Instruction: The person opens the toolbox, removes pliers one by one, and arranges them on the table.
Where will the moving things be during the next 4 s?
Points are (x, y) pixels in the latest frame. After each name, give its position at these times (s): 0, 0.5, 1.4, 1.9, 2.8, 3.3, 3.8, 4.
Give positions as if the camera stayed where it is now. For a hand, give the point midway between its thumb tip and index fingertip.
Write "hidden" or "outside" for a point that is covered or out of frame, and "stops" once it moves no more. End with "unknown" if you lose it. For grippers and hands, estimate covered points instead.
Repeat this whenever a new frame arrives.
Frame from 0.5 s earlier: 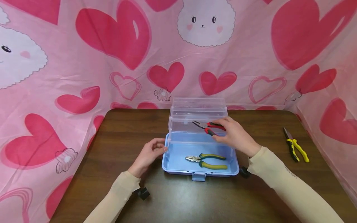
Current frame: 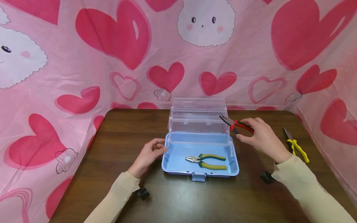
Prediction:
red and black pliers: (234, 126) (256, 130) (270, 137) stops
right hand: (240, 130) (262, 135) (277, 143) (274, 144) (274, 147) (264, 142) (242, 144) (232, 149)

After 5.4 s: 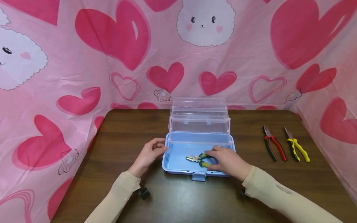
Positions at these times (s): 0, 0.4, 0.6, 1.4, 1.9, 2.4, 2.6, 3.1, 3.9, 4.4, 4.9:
green and yellow pliers: (204, 160) (204, 160) (204, 160) (203, 159) (201, 162) (202, 158) (204, 158) (209, 158) (239, 146) (255, 138) (253, 140)
right hand: (207, 163) (206, 164) (205, 164) (206, 163) (204, 166) (205, 164) (206, 164) (211, 164) (241, 149) (258, 142) (257, 148)

